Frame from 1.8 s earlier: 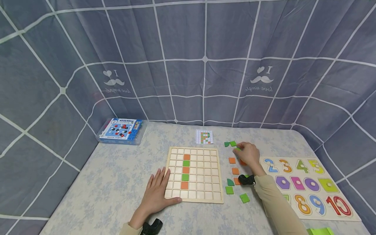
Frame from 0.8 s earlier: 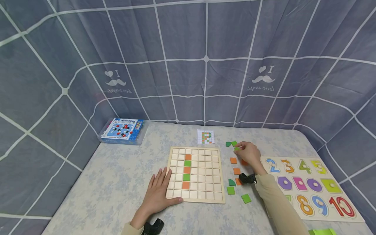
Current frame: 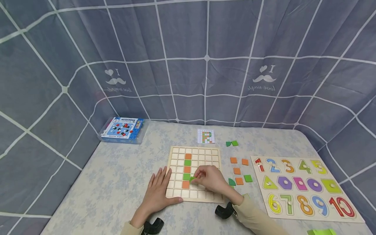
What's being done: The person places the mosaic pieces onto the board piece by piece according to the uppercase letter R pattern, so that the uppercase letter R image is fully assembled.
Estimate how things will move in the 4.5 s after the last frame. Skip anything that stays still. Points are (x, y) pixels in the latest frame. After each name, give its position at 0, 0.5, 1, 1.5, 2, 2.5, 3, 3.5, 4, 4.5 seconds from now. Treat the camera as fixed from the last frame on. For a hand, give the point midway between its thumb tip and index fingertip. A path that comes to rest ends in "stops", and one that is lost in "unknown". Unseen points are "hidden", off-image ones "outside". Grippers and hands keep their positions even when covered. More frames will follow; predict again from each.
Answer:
light green square tile: (192, 179) (185, 190) (185, 193) stops
right hand: (191, 181) (182, 191) (183, 194) (184, 195) (195, 171) (224, 140) (231, 139) (232, 142) (232, 144) (234, 147)

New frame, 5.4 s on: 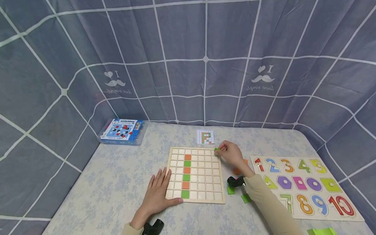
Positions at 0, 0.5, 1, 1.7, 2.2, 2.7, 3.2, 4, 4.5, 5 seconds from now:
light green square tile: (217, 150) (197, 157) stops
orange square tile: (233, 160) (233, 160) (233, 160) (233, 160) (233, 160) (233, 160) (233, 160) (233, 160) (227, 159) (204, 157)
right hand: (216, 152) (195, 156) (192, 157) (193, 158) (197, 155) (216, 151) (227, 154) (231, 160) (223, 161) (201, 157)

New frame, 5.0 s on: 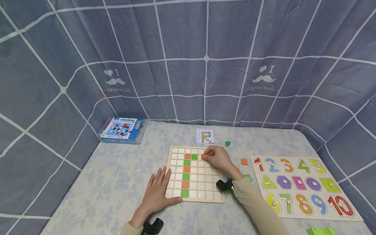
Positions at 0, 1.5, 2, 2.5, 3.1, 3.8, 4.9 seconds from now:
dark green quarter-circle tile: (227, 144) (227, 144) (227, 144) (227, 143) (227, 143) (228, 142) (212, 151)
right hand: (201, 157) (199, 157) (200, 156) (214, 143) (224, 142) (226, 144) (211, 151)

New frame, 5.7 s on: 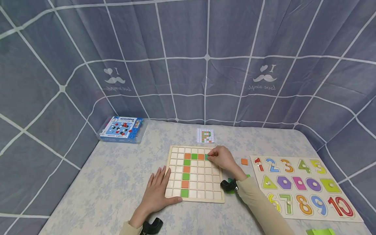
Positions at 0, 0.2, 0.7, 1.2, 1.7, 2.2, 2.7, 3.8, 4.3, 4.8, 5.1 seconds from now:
light green square tile: (231, 191) (231, 191) (231, 191) (231, 191) (231, 191) (231, 191) (229, 189) (232, 193) (233, 193) (222, 172) (213, 165)
right hand: (206, 158) (206, 158) (207, 159) (215, 161) (223, 169) (226, 180) (225, 188) (229, 195) (230, 195) (220, 174) (211, 164)

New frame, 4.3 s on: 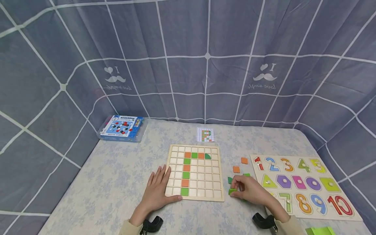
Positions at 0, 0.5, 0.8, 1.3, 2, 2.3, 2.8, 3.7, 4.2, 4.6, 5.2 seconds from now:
light green square tile: (233, 191) (221, 171) (213, 164) (208, 162) stops
right hand: (229, 193) (220, 173) (211, 163) (206, 162) (207, 163) (206, 163) (208, 164) (227, 173) (227, 178) (227, 180) (227, 181)

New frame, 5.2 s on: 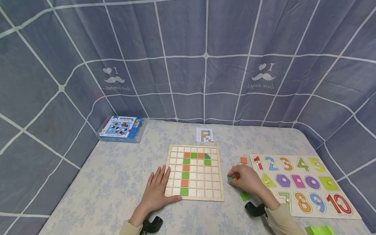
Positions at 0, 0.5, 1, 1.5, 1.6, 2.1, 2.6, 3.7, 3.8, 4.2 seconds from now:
dark green quarter-circle tile: (230, 178) (229, 178) (217, 171) (208, 169) stops
right hand: (227, 181) (227, 179) (215, 171) (206, 168) (206, 168) (206, 169) (207, 169) (220, 163) (224, 163) (229, 165)

